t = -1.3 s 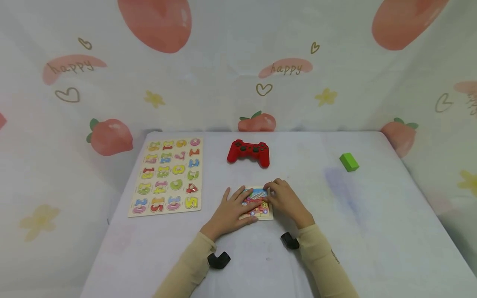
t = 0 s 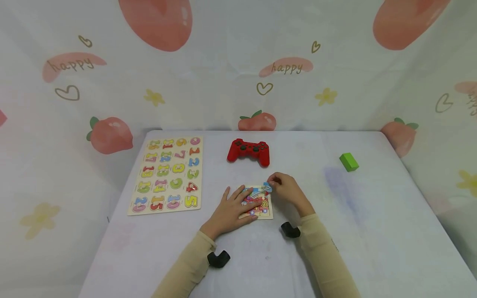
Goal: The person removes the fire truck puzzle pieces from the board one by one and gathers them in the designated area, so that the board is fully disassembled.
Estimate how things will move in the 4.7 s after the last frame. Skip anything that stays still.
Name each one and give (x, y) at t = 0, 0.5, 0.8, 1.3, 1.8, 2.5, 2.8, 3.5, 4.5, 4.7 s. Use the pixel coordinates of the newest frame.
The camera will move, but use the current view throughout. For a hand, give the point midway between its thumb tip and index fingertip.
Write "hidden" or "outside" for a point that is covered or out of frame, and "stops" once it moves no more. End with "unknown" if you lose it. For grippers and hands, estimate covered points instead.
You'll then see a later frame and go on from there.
blue sky and ladder corner puzzle piece: (267, 188) (308, 188) (313, 187) stops
red puzzle piece with yellow hose: (265, 203) (265, 203) (265, 203) (265, 203) (265, 203) (265, 203) (265, 203) (263, 202) (270, 200) (282, 199)
right hand: (269, 183) (308, 185) (315, 184) (313, 182) (276, 194) (264, 204) (264, 203) (264, 197) (273, 196) (284, 194)

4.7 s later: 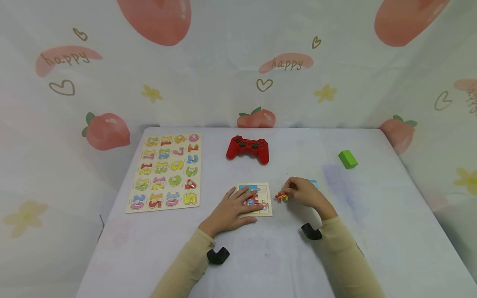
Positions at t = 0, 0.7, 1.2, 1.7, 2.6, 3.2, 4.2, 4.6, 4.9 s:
red puzzle piece with yellow hose: (282, 196) (316, 199) stops
rear wheel corner puzzle piece: (265, 209) (265, 209) (265, 209) (265, 209) (264, 208) (265, 207) (320, 218) stops
right hand: (284, 192) (319, 195) (318, 195) (308, 195) (264, 209) (265, 205) (322, 217) stops

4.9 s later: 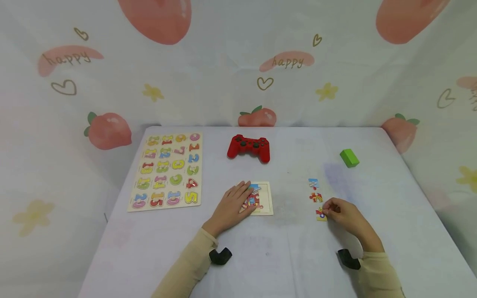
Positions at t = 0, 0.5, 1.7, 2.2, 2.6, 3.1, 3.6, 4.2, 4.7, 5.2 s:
blue and green edge puzzle piece: (255, 187) (255, 187) (254, 187) (253, 186) (263, 184) (293, 180) stops
right hand: (323, 213) (299, 196) (257, 190) (256, 187) (268, 183) (296, 178) (298, 178) (298, 179) (271, 186) (255, 198)

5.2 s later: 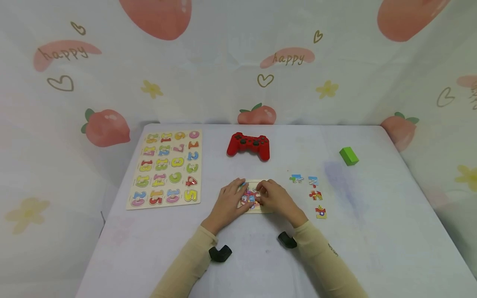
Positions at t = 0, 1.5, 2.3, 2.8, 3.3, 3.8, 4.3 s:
red and blue center puzzle piece: (255, 197) (277, 193) (301, 193) stops
right hand: (255, 196) (278, 189) (303, 190) (302, 192) (274, 201) (256, 206) (257, 203)

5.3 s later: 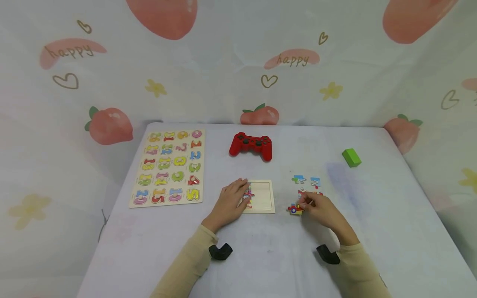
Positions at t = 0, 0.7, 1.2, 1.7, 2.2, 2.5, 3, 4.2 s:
green tree corner puzzle piece: (248, 187) (248, 187) (248, 187) (248, 187) (248, 187) (248, 187) (247, 186) (284, 177)
right hand: (298, 206) (307, 209) (307, 209) (279, 197) (251, 190) (249, 192) (248, 189) (287, 181)

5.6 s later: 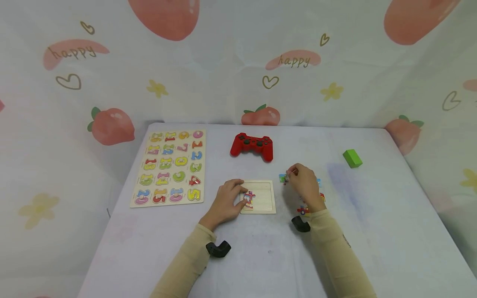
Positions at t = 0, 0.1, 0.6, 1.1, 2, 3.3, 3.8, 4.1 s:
truck windshield puzzle piece: (249, 196) (249, 196) (249, 196) (249, 196) (248, 196) (286, 192) stops
right hand: (285, 174) (280, 176) (251, 196) (250, 197) (250, 192) (287, 189) stops

